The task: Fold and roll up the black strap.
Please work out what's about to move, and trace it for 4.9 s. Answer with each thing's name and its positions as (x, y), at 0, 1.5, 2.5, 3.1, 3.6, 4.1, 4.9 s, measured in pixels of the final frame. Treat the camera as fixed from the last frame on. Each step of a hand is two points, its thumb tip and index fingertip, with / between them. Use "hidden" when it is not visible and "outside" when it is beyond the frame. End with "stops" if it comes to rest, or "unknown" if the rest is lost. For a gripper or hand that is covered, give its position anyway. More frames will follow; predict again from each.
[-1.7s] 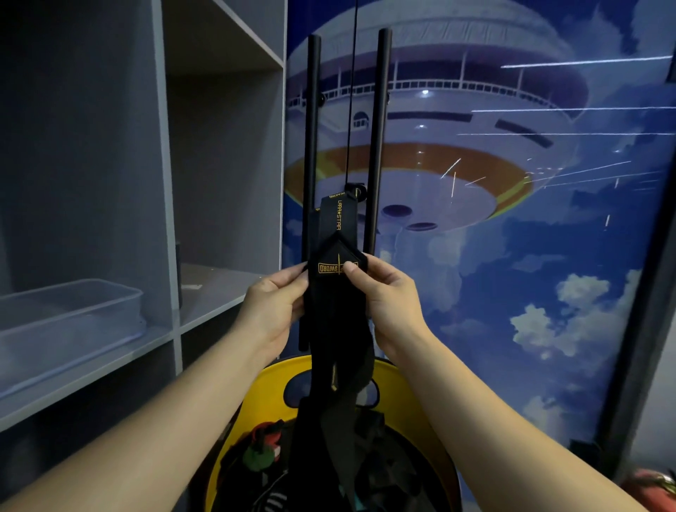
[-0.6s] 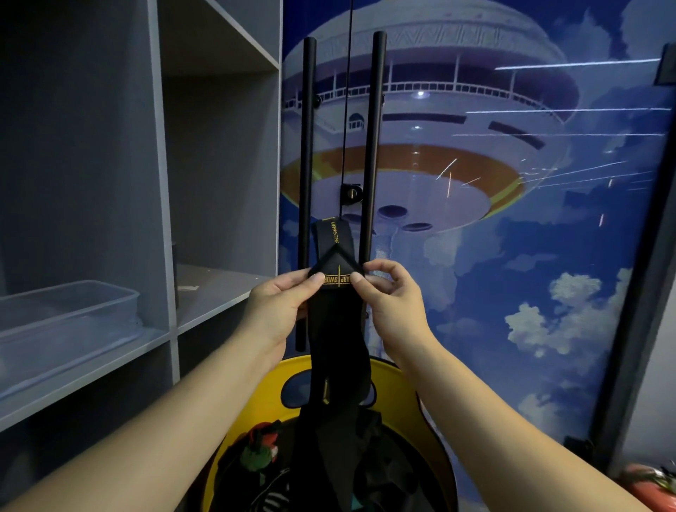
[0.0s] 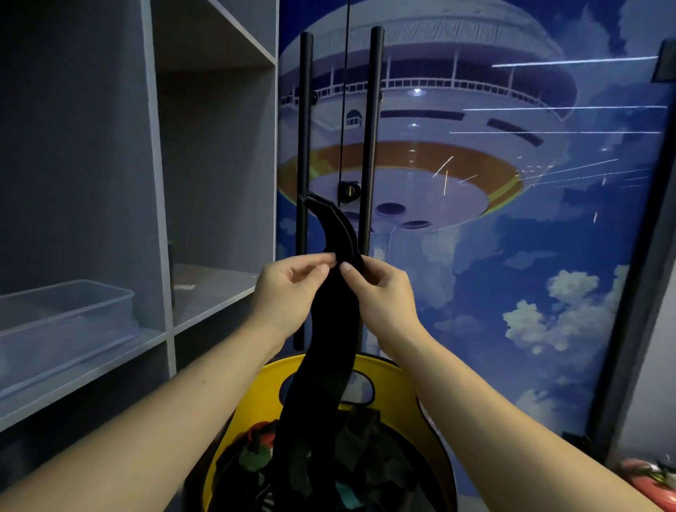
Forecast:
black strap with yellow lettering: (330, 348) (349, 481) (333, 480) (327, 477) (342, 511) outside outside
left hand: (324, 266)/(336, 252) (332, 362)/(324, 369) (313, 406)/(309, 407) (306, 410)/(304, 407) (311, 425)/(317, 425) outside outside
right hand: (345, 265)/(339, 258) (365, 362)/(368, 365) (332, 400)/(340, 403) (337, 414)/(336, 406) (337, 427)/(332, 418) outside outside

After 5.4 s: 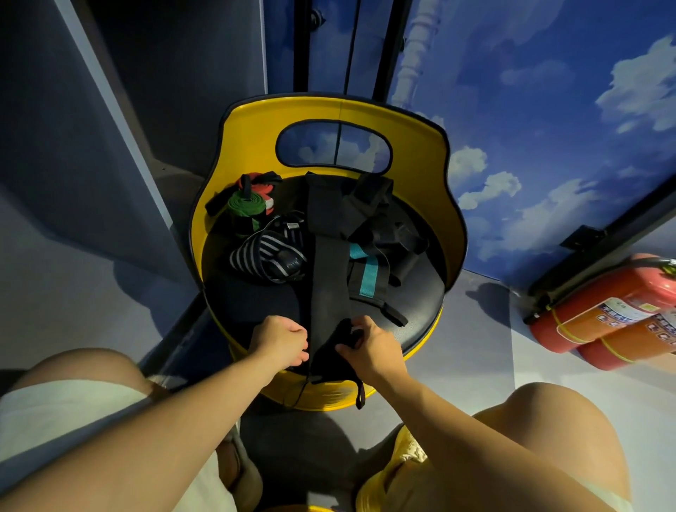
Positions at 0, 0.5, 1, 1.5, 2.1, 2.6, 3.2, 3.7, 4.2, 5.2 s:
black strap with yellow lettering: (328, 285) (330, 282) (331, 279) (332, 276) (333, 275) (333, 270) (332, 268) (335, 265) (335, 260) (329, 259)
left hand: (302, 334)/(308, 336) (314, 360)/(307, 342) (319, 359)/(310, 335) (320, 337)/(317, 332) (325, 355)/(325, 344) (325, 346)/(324, 347) (323, 365)/(325, 345) (319, 339)/(323, 331) (319, 318)/(312, 321) (313, 323)/(306, 314)
right hand: (339, 343)/(354, 322) (340, 354)/(354, 323) (329, 359)/(340, 353) (341, 360)/(333, 343) (346, 349)/(343, 337) (344, 350)/(345, 340) (346, 367)/(347, 345) (344, 340)/(343, 331) (347, 322)/(350, 322) (350, 324)/(349, 308)

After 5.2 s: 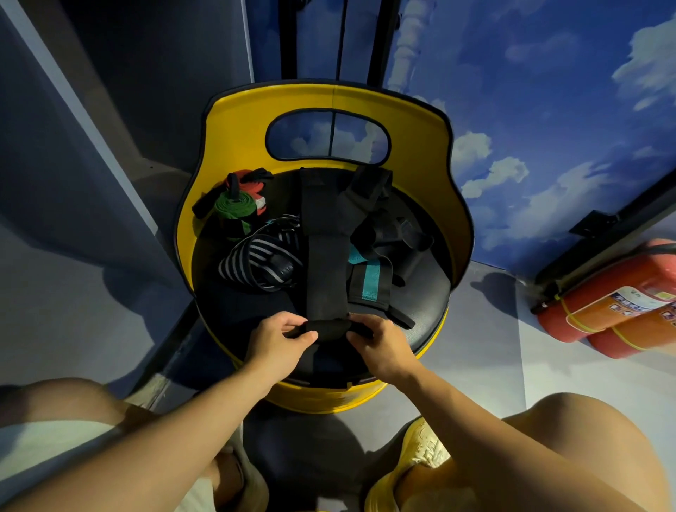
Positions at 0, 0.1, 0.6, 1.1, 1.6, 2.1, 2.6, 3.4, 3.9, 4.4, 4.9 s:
left hand: (312, 332)/(305, 321) (313, 323)/(305, 320) (317, 307)/(309, 303) (311, 335)/(308, 338) (313, 295)/(304, 290) (315, 319)/(307, 294) (312, 295)/(298, 293) (311, 311)/(300, 296) (311, 273)/(304, 293) (314, 301)/(302, 277) (313, 285)/(307, 300)
right hand: (352, 332)/(350, 314) (350, 324)/(351, 314) (347, 311)/(347, 308) (348, 338)/(350, 315) (344, 297)/(349, 294) (347, 322)/(349, 293) (347, 297)/(349, 295) (347, 311)/(347, 294) (345, 269)/(349, 282) (345, 298)/(346, 280) (344, 288)/(358, 308)

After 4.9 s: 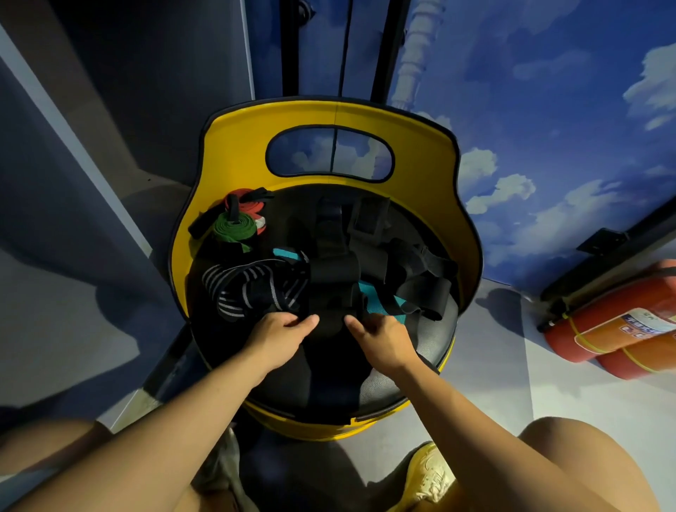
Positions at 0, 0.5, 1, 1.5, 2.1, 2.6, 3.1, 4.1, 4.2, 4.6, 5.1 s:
black strap with yellow lettering: (333, 285) (335, 283) (336, 299) (333, 289) (333, 313) (335, 297) (335, 314) (333, 298) (338, 287) (343, 241) (339, 244)
left hand: (314, 313)/(307, 328) (314, 295)/(309, 305) (317, 333)/(314, 326) (324, 293)/(312, 306) (316, 346)/(315, 342) (320, 294)/(310, 314) (324, 339)/(311, 328) (325, 285)/(320, 292) (327, 275)/(321, 275) (329, 244)/(321, 227) (325, 257)/(322, 235)
right hand: (347, 317)/(362, 336) (348, 304)/(355, 320) (352, 333)/(364, 357) (354, 301)/(358, 308) (352, 338)/(352, 346) (357, 295)/(357, 314) (356, 332)/(351, 331) (354, 284)/(353, 299) (358, 275)/(356, 287) (370, 238)/(364, 227) (369, 209)/(356, 211)

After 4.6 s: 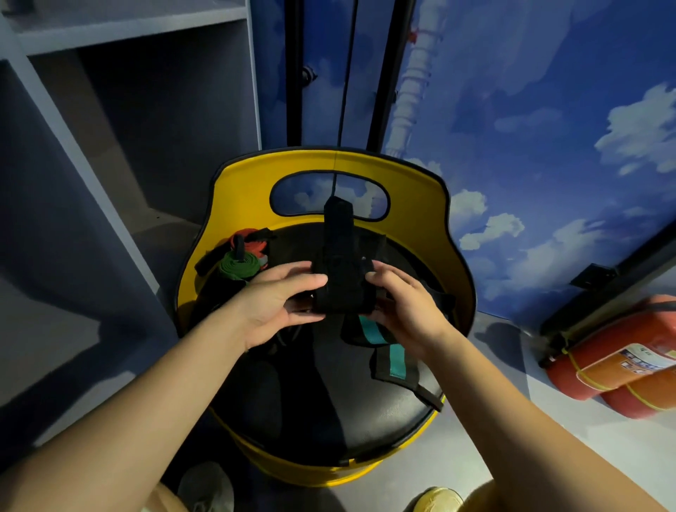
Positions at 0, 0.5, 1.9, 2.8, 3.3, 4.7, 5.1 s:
black strap with yellow lettering: (341, 280) (337, 283) (332, 268) (341, 261) (336, 264) (330, 267) (330, 257)
left hand: (328, 283)/(320, 266) (324, 295)/(321, 273) (317, 260)/(303, 246) (335, 273)/(331, 258) (339, 293)/(325, 242) (333, 280)/(315, 250) (332, 268)/(304, 228)
right hand: (366, 277)/(361, 266) (365, 250)/(353, 252) (344, 276)/(364, 268) (350, 274)/(349, 270) (368, 251)/(344, 265) (368, 247)/(352, 249) (346, 269)/(364, 264)

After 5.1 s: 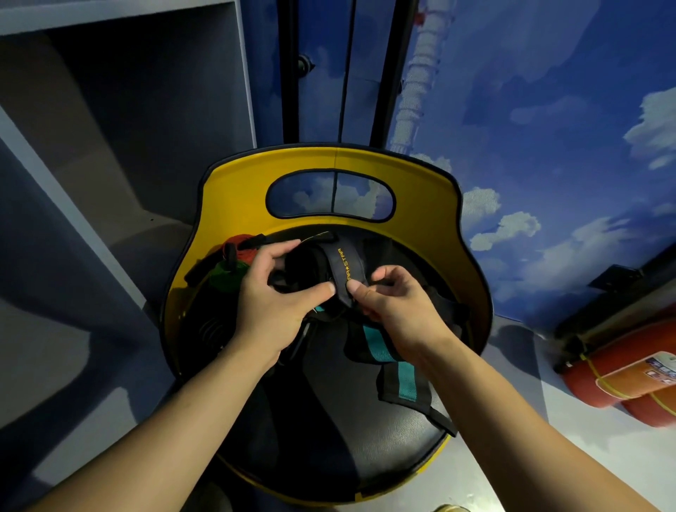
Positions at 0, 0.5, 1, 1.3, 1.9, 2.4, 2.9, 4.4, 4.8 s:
black strap with yellow lettering: (330, 272) (335, 278) (321, 276) (332, 278) (344, 298) (338, 369) (338, 378) (301, 236) (295, 227)
left hand: (333, 286)/(300, 241) (319, 253)/(309, 254) (304, 250)/(299, 247) (315, 263)/(306, 248) (331, 314)/(317, 282) (326, 404)/(308, 344) (334, 409)/(311, 349) (300, 258)/(276, 224) (296, 244)/(276, 215)
right hand: (349, 286)/(368, 279) (345, 293)/(341, 278) (324, 291)/(339, 270) (343, 300)/(360, 267) (345, 328)/(363, 288) (341, 414)/(354, 354) (341, 418)/(351, 367) (314, 262)/(325, 225) (305, 251)/(314, 221)

